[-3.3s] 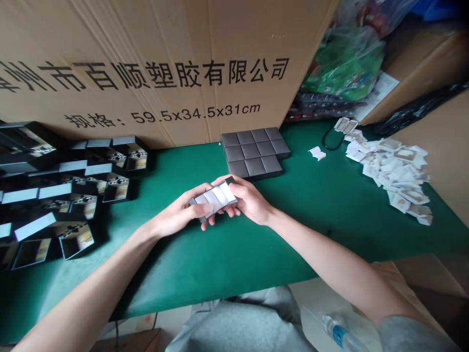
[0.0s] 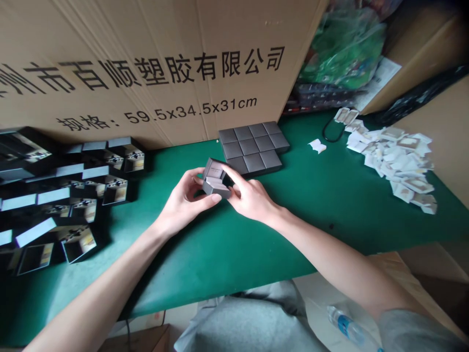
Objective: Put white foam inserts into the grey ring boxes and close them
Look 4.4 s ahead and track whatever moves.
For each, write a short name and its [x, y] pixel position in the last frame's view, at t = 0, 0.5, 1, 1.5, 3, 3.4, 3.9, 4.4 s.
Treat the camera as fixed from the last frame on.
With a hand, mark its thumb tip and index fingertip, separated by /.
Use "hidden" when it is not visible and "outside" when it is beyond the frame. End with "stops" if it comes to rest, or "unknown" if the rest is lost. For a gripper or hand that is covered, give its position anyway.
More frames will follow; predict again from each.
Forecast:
grey ring box with white insert: [216, 180] [217, 180] [212, 174] [215, 178] [220, 183] [212, 176] [213, 172] [227, 178]
left hand: [220, 196]/[208, 173] [220, 197]/[209, 173] [221, 198]/[202, 170] [221, 204]/[202, 174] [223, 203]/[213, 175] [219, 199]/[204, 166] [209, 199]/[215, 180] [214, 208]/[224, 197]
right hand: [230, 192]/[221, 168] [229, 190]/[221, 167] [224, 210]/[219, 167] [215, 204]/[215, 166] [216, 193]/[217, 169] [219, 186]/[215, 179] [234, 166]/[212, 175] [253, 158]/[212, 177]

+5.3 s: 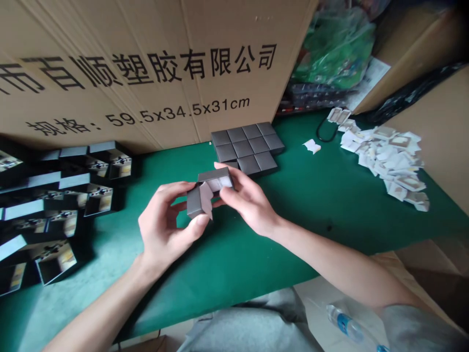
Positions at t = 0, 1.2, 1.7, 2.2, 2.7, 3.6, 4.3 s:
grey ring box with white insert: [207, 193] [223, 194] [222, 198] [222, 200] [207, 207] [209, 207] [214, 210]
left hand: [208, 214]/[193, 188] [215, 216]/[212, 189] [216, 216]/[212, 197] [218, 216]/[211, 199] [188, 205]/[201, 206] [192, 197]/[207, 215] [213, 208]/[206, 218]
right hand: [221, 185]/[213, 165] [217, 192]/[219, 171] [218, 192]/[219, 173] [218, 193]/[219, 171] [230, 173]/[198, 189] [220, 185]/[218, 197] [214, 197]/[214, 199]

